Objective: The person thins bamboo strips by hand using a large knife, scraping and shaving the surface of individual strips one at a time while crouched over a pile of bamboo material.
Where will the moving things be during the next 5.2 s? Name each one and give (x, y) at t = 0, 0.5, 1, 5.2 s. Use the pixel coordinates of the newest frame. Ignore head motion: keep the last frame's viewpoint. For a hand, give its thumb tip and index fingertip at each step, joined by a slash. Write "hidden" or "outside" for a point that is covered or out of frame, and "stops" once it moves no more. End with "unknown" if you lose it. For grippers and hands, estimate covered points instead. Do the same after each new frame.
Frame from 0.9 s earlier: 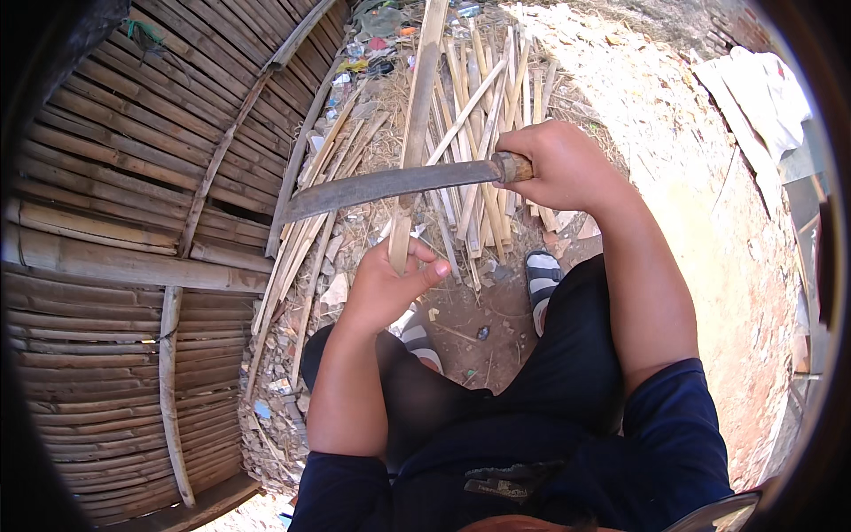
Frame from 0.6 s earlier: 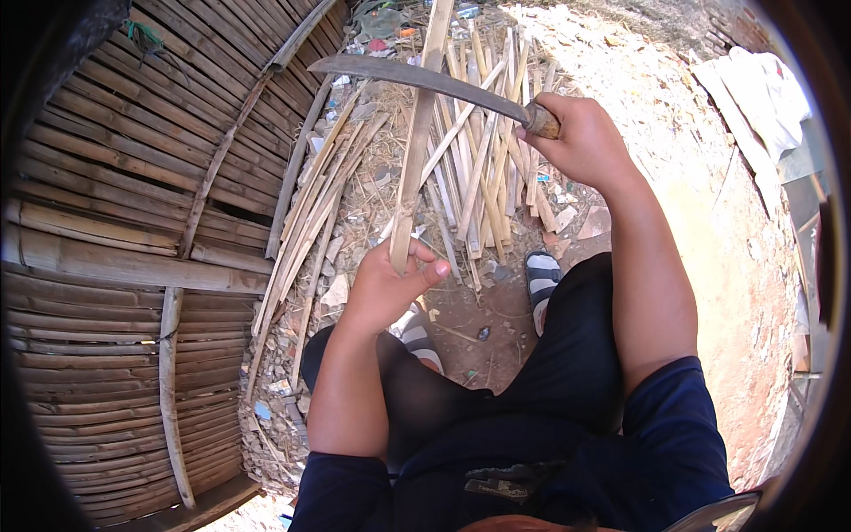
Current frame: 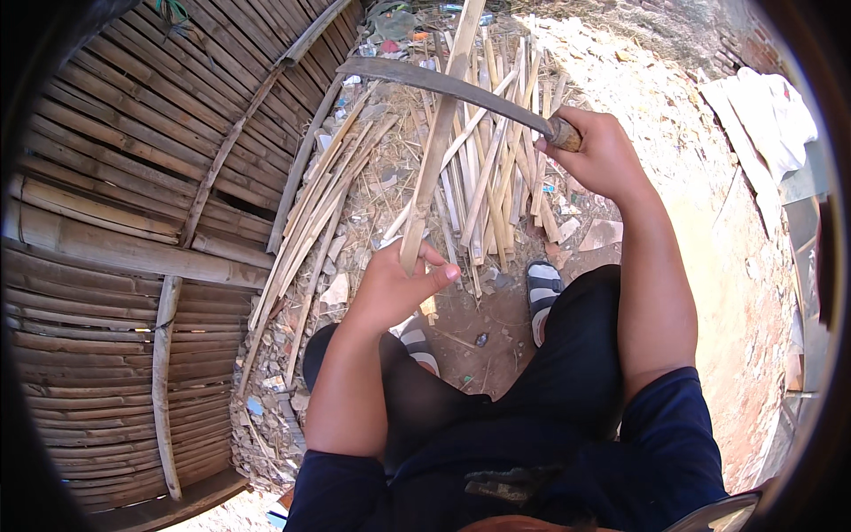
large knife with wooden handle: (463, 90) (452, 115) (447, 125) (523, 68)
long flat bamboo strip: (443, 120) (445, 111) (451, 114) (520, 158)
right hand: (539, 151)/(551, 136) (536, 157)/(555, 148) (543, 161)/(548, 146) (506, 153)/(515, 154)

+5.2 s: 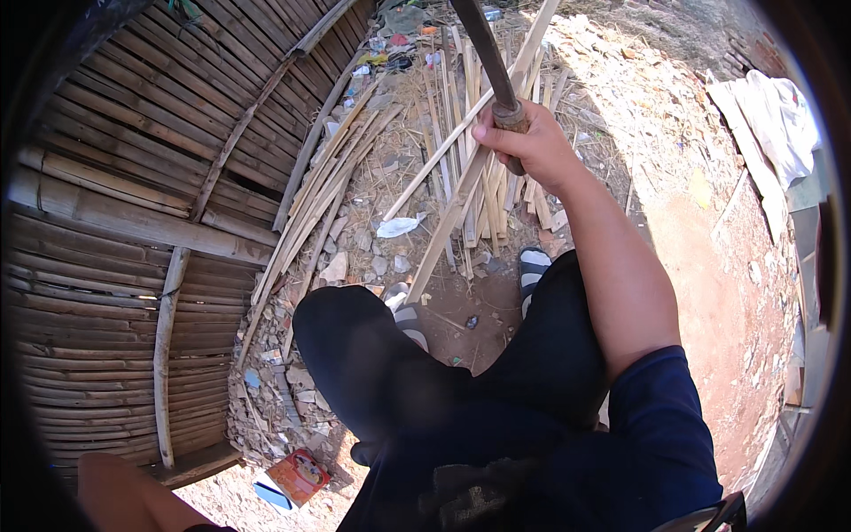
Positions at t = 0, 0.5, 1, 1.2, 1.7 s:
large knife with wooden handle: (489, 56) (486, 37) (497, 19) (532, 21) (441, 25)
long flat bamboo strip: (488, 137) (497, 126) (513, 98) (538, 84) (512, 69)
right hand: (472, 132)/(485, 135) (473, 140)/(494, 142) (481, 133)/(496, 133) (485, 116)/(501, 121) (443, 136)/(458, 125)

